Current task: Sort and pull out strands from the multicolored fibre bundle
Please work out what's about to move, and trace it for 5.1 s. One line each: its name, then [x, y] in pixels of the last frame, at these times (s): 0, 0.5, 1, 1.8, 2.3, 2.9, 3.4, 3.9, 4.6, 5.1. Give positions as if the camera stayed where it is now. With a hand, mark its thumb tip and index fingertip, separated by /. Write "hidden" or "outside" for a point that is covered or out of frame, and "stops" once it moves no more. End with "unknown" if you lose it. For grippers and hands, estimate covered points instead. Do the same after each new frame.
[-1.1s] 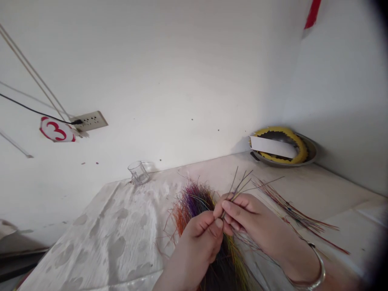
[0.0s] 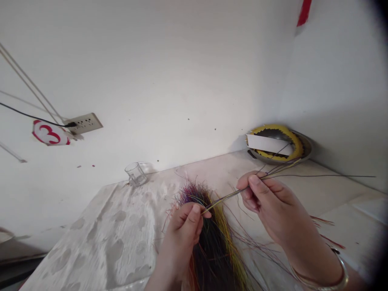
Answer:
small bunch of fibre strands: [249, 188] [249, 186] [246, 186] [239, 193] [236, 190] [232, 189] [235, 196] [233, 197] [227, 192] [223, 194]
left hand: [199, 204]/[209, 219] [195, 204]/[197, 214] [203, 204]/[216, 209] [175, 200]/[193, 193] [179, 201]/[195, 197] [183, 201]/[201, 199] [202, 205]/[218, 210] [220, 211]/[228, 222] [212, 209]/[215, 207] [199, 202]/[203, 205]
right hand: [247, 178]/[239, 187] [246, 178]/[238, 189] [238, 180]/[232, 193] [228, 191]/[221, 209] [227, 184]/[217, 197] [228, 183]/[218, 195] [235, 180]/[229, 198] [231, 182]/[222, 193] [214, 192]/[205, 206] [213, 192]/[203, 213]

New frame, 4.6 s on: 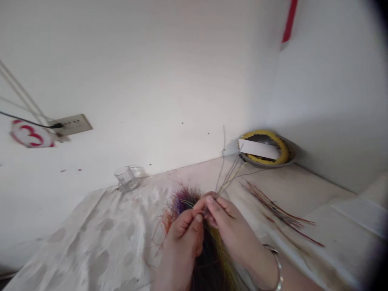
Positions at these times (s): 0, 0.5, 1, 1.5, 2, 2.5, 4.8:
small bunch of fibre strands: [217, 196] [213, 198] [212, 204] [210, 209] [209, 212] [204, 212] [158, 232]
left hand: [202, 214]/[205, 211] [189, 207]/[193, 210] [151, 212]/[174, 195] [150, 213]/[174, 195] [153, 213]/[176, 195] [167, 204]/[187, 197] [145, 202]/[151, 210]
right hand: [204, 196]/[195, 210] [203, 196]/[193, 218] [194, 209]/[186, 224] [190, 215]/[184, 231] [185, 224]/[178, 238] [189, 217]/[185, 240] [183, 287]/outside

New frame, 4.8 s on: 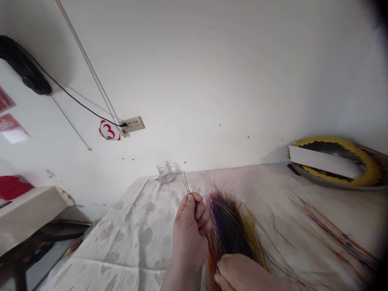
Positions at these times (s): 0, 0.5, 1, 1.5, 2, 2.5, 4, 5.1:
small bunch of fibre strands: [201, 222] [223, 218] [231, 218] [217, 214] [211, 211] [212, 210] [205, 198] [208, 197]
left hand: [193, 193]/[199, 201] [197, 194]/[212, 189] [242, 220]/[245, 229] [216, 201]/[223, 204] [205, 198]/[211, 201] [208, 200]/[213, 201] [209, 197]/[215, 199] [213, 199]/[218, 200]
right hand: [223, 282]/outside [224, 246]/[233, 276] [226, 240]/[238, 271] [223, 242]/[227, 270] [224, 262]/[234, 266] [219, 253]/[240, 271] [261, 211]/[263, 216] [274, 218]/[275, 213]

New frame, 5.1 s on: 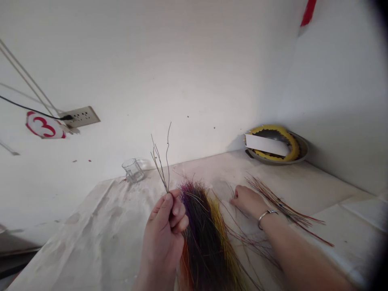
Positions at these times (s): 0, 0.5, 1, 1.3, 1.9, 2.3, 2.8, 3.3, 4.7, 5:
small bunch of fibre strands: [169, 194] [172, 196] [171, 195] [171, 194] [174, 195] [176, 195] [177, 196] [179, 196] [199, 201] [199, 201]
single thin dark fibre strand: [233, 194] [233, 194] [233, 194] [233, 194] [233, 194] [233, 194] [233, 194] [240, 187] [203, 208] [203, 207]
left hand: [174, 195]/[180, 195] [176, 195]/[182, 195] [176, 194]/[182, 194] [178, 194]/[183, 194] [179, 195]/[184, 195] [181, 195]/[186, 195] [182, 196]/[188, 196] [183, 197]/[189, 196] [199, 205]/[204, 206] [199, 206]/[203, 206]
right hand: [234, 199]/[236, 195] [236, 203]/[236, 199] [234, 200]/[234, 196] [238, 202]/[238, 199] [236, 196]/[237, 191] [236, 194]/[236, 189] [240, 193]/[242, 189] [235, 189]/[236, 186] [217, 207]/[211, 215] [219, 211]/[217, 220]

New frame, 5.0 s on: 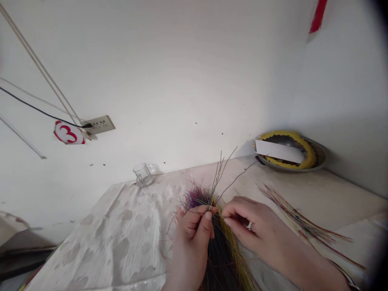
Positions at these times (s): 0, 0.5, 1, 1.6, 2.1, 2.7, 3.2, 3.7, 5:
small bunch of fibre strands: [210, 207] [227, 220] [212, 213] [225, 226] [215, 213] [223, 223] [213, 213] [221, 223] [220, 219]
single thin dark fibre strand: [218, 213] [211, 210] [205, 208] [205, 211] [205, 213] [204, 210] [204, 208] [210, 213] hidden
left hand: [210, 212]/[214, 213] [226, 225]/[236, 234] [211, 218]/[220, 228] [222, 229]/[234, 246] [210, 218]/[217, 222] [219, 228]/[222, 243] [209, 218]/[218, 230] [217, 224]/[227, 245] [222, 225]/[231, 223]
right hand: [230, 218]/[228, 228] [229, 217]/[226, 228] [290, 193]/[279, 192] [225, 225]/[209, 228] [220, 219]/[217, 228] [224, 218]/[223, 232] [281, 230]/[275, 231] [227, 218]/[210, 221] [224, 222]/[220, 233]

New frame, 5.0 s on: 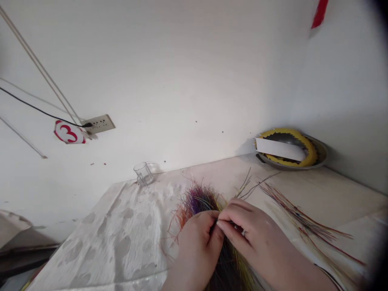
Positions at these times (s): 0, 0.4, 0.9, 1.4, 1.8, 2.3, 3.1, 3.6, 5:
small bunch of fibre strands: [221, 217] [219, 213] [231, 231] [220, 211] [210, 203] [220, 214] [229, 232] [218, 212] [214, 216]
single thin dark fibre strand: hidden [222, 217] [217, 212] [213, 208] [209, 205] hidden hidden [212, 210] [208, 211]
left hand: [222, 223]/[231, 220] [218, 218]/[228, 229] [224, 233]/[240, 259] [217, 217]/[224, 228] [208, 210]/[216, 207] [221, 221]/[230, 216] [221, 228]/[238, 255] [215, 217]/[222, 231] [206, 220]/[216, 239]
right hand: [225, 220]/[221, 231] [232, 225]/[232, 239] [231, 227]/[217, 238] [225, 210]/[215, 212] [220, 218]/[216, 226] [223, 218]/[219, 226] [228, 226]/[214, 237] [224, 212]/[217, 218] [222, 241]/[205, 217]

